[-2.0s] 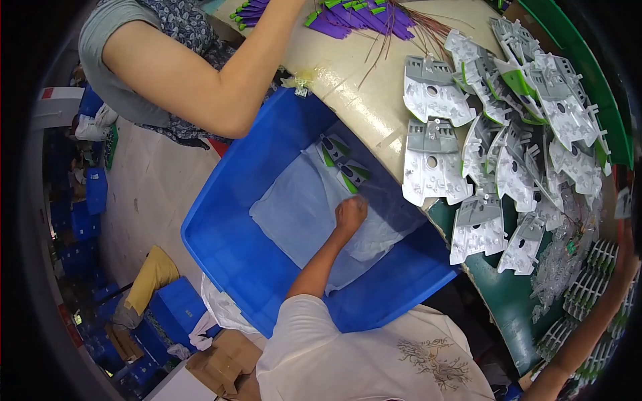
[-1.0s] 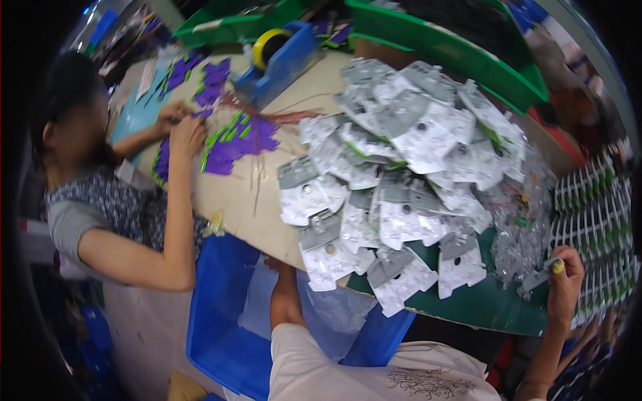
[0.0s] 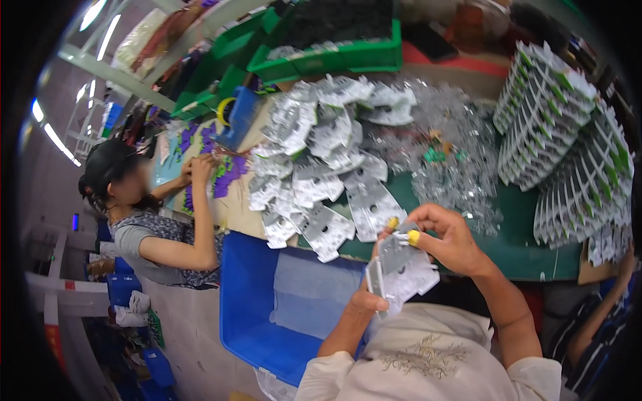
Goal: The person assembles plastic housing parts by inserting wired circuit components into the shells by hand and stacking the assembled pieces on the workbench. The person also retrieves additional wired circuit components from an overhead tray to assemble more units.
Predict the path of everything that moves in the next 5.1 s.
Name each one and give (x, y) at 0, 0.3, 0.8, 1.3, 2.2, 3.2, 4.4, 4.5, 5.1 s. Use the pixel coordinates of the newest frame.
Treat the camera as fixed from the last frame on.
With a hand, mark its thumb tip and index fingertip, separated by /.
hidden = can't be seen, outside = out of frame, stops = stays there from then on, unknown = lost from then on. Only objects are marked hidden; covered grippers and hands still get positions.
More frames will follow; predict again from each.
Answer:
white and green plastic housing shell: (406, 271) (348, 140) (304, 91) stops
white and green plastic housing shell: (377, 284) (373, 262) (338, 262) (379, 249) (428, 255) (428, 248) stops
gray plastic insert plate: (397, 249) (336, 112) hidden hidden hidden hidden hidden hidden hidden
gray plastic insert plate: hidden hidden hidden (338, 24) (420, 241) (424, 232) stops
small wired green circuit board: hidden hidden hidden hidden hidden (465, 190) (438, 253) (438, 253) (439, 274)
left hand: (385, 302)/(395, 225) (351, 267)/(378, 223) (317, 270)/(344, 234) (368, 252)/(370, 232) (416, 255)/(416, 244) (408, 241)/(403, 230) (432, 260)/(427, 242) (431, 260)/(427, 242) (425, 282)/(419, 256)
right hand: (409, 241)/(406, 229) (351, 101)/(347, 89) (359, 29)/(364, 22) (343, 25)/(347, 14) (433, 233)/(431, 225) (467, 189)/(464, 183) (446, 262)/(442, 252) (446, 262)/(442, 252) (450, 274)/(446, 268)

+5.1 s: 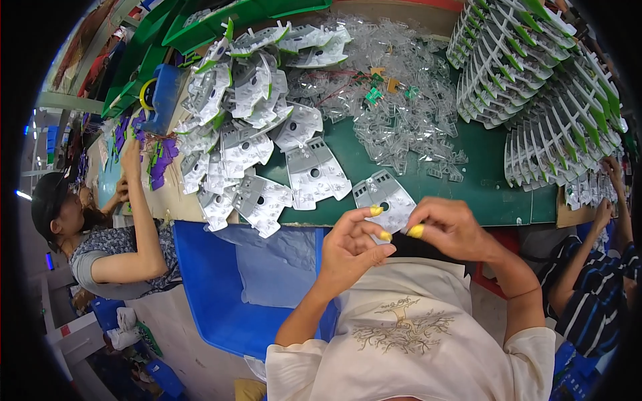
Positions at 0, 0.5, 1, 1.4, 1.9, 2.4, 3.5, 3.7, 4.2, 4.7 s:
white and green plastic housing shell: (384, 204) (386, 207) (420, 215) (417, 219) (413, 217) (411, 217) (419, 213) stops
gray plastic insert plate: (375, 187) (379, 187) (418, 195) (411, 198) (408, 193) (408, 192) (413, 188) (411, 188) (414, 190) (419, 192)
small wired green circuit board: (403, 231) hidden hidden hidden hidden hidden (417, 224) (423, 228) (414, 227) (405, 226)
small clear plastic piece: hidden hidden (393, 148) (382, 172) (402, 197) (404, 196) hidden hidden hidden hidden
left hand: (389, 241)/(377, 211) (388, 235)/(382, 219) (392, 174)/(398, 152) (388, 186)/(383, 176) (390, 223)/(399, 205) (391, 216)/(402, 207) (404, 212)/(421, 178) (403, 212)/(416, 176) (402, 211)/(414, 175) (394, 210)/(413, 175)
right hand: (416, 229)/(411, 223) (398, 210)/(394, 203) (436, 221)/(425, 208) (434, 220)/(422, 209) (425, 216)/(416, 207) (421, 206)/(419, 202) (437, 237)/(430, 226) (437, 239)/(430, 230) (451, 240)/(445, 235) (428, 239)/(425, 227)

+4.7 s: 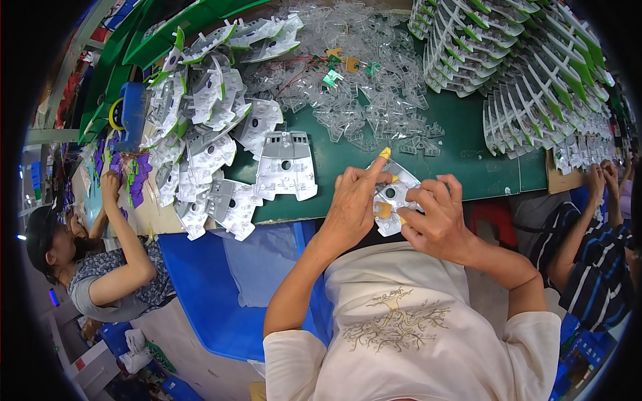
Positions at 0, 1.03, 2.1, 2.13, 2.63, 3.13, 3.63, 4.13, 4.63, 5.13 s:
white and green plastic housing shell: (392, 195) (450, 179) hidden hidden hidden hidden hidden hidden hidden hidden
gray plastic insert plate: (391, 172) (444, 158) hidden hidden hidden hidden hidden hidden hidden hidden
small wired green circuit board: (383, 210) (447, 195) hidden hidden hidden hidden hidden hidden hidden hidden
small wired green circuit board: hidden hidden hidden hidden hidden (397, 6) (484, 138) (487, 178) hidden hidden
left hand: (370, 194)/(384, 155) (422, 144)/(424, 116) (408, 174)/(417, 147) (410, 176)/(420, 149) (386, 169)/(392, 152) (365, 158)/(368, 146) (374, 163)/(380, 149) (384, 179)/(386, 169) (380, 186)/(365, 169) (384, 198)/(372, 179)
right hand: (410, 220)/(404, 208) (477, 198)/(482, 193) (566, 152)/(567, 147) (568, 160)/(570, 155) (361, 29)/(363, 29) (408, 10)/(391, 12) (482, 101)/(478, 146) (502, 136)/(483, 182) (401, 187)/(394, 176) (397, 197)/(393, 190)

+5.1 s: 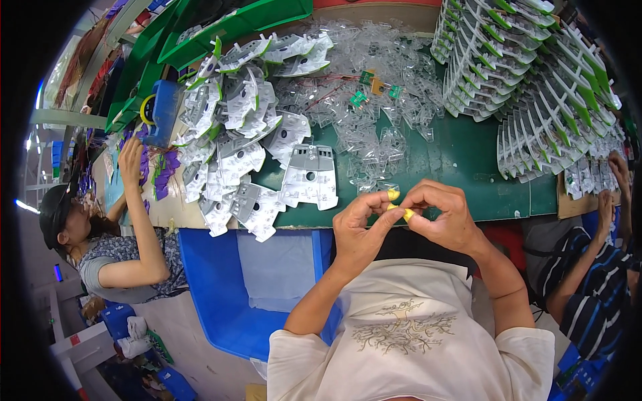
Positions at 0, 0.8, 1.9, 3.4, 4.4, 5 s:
white and green plastic housing shell: (310, 176) (311, 174) (390, 221) (397, 222) (401, 220) (462, 183)
small wired green circuit board: hidden hidden hidden hidden (394, 237) (457, 218)
small clear plastic piece: hidden hidden (362, 182) (391, 202) hidden hidden
left hand: (398, 213)/(389, 195) (310, 206)/(315, 190) (353, 182)/(349, 169) (385, 224)/(388, 210) (388, 219)/(400, 186) (389, 207)/(394, 193)
right hand: (410, 213)/(407, 206) (362, 147)/(362, 142) (413, 224)/(400, 211) (410, 214)/(406, 206) (418, 246)/(410, 234) (484, 204)/(489, 196)

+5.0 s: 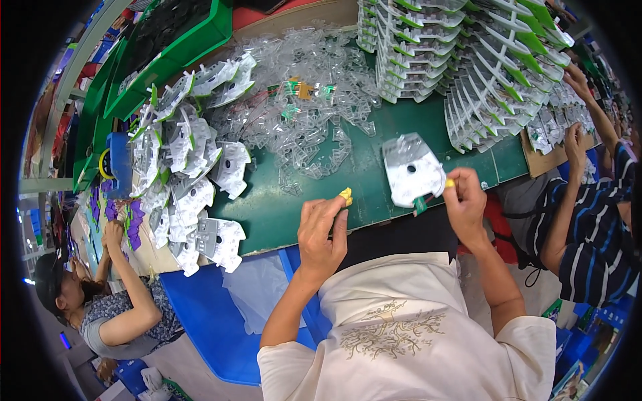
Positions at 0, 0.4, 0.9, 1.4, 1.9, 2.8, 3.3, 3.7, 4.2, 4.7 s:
white and green plastic housing shell: (143, 118) (143, 118) (143, 118) (143, 118) (143, 118) (143, 118) (143, 108) (323, 217) (323, 223) (328, 224)
white and green plastic housing shell: (412, 169) (419, 142) stops
small wired green circuit board: (420, 205) (426, 187) stops
small wired green circuit board: hidden hidden hidden (319, 142) (366, 193) (321, 186) (337, 194) (349, 201) hidden hidden
small clear plastic piece: hidden hidden hidden hidden hidden hidden hidden (290, 184) (290, 184) (292, 204)
left hand: (344, 212)/(344, 197) (342, 211)/(343, 199) (342, 209)/(339, 200) (324, 209)/(319, 197) (308, 203)/(305, 189) (313, 191)/(317, 173) (149, 128)/(144, 117) (331, 246)/(330, 237) (295, 201)/(279, 188) (290, 228)/(296, 209)
right hand: (447, 184)/(450, 174) (463, 163)/(465, 150) (272, 115)/(271, 110) (327, 138)/(321, 135) (381, 191)/(372, 185) (325, 194)/(317, 188) (333, 183)/(331, 179) (364, 204)/(356, 197) (346, 218)/(333, 211) (356, 219)/(339, 210)

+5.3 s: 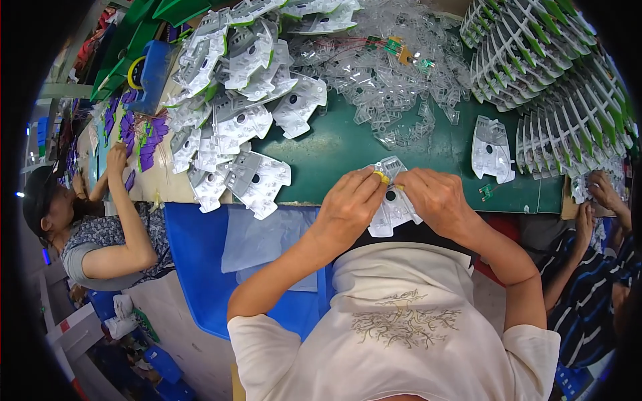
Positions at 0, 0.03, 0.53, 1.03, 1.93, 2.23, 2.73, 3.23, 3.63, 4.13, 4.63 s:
white and green plastic housing shell: (391, 198) (392, 198) (392, 196) (393, 197) (391, 197) (391, 198) (389, 197) (389, 198) (390, 197) (392, 197) (485, 158)
small wired green circuit board: (485, 191) (485, 191) (485, 191) (485, 191) (485, 191) (486, 192) (482, 189) (484, 183) (478, 154) (478, 155) hidden
small wired green circuit board: hidden hidden hidden hidden (387, 218) (385, 219) (384, 218) (384, 218) (385, 218) (387, 219) (477, 178)
left hand: (375, 200)/(383, 184) (375, 200)/(383, 184) (379, 194)/(386, 166) (378, 196)/(398, 159) (371, 194)/(384, 163) (370, 194)/(383, 166) (370, 195)/(379, 167) (369, 194)/(380, 165) (371, 195)/(381, 167) (372, 195)/(383, 169) (403, 189)/(411, 171)
right hand: (408, 191)/(402, 183) (408, 190)/(403, 183) (409, 207)/(409, 187) (427, 219)/(414, 207) (499, 203)/(497, 190) (500, 195)/(501, 186) (496, 196)/(494, 185) (499, 190)/(499, 183) (490, 173)/(491, 163) (432, 206)/(441, 193) (509, 187)/(516, 181)

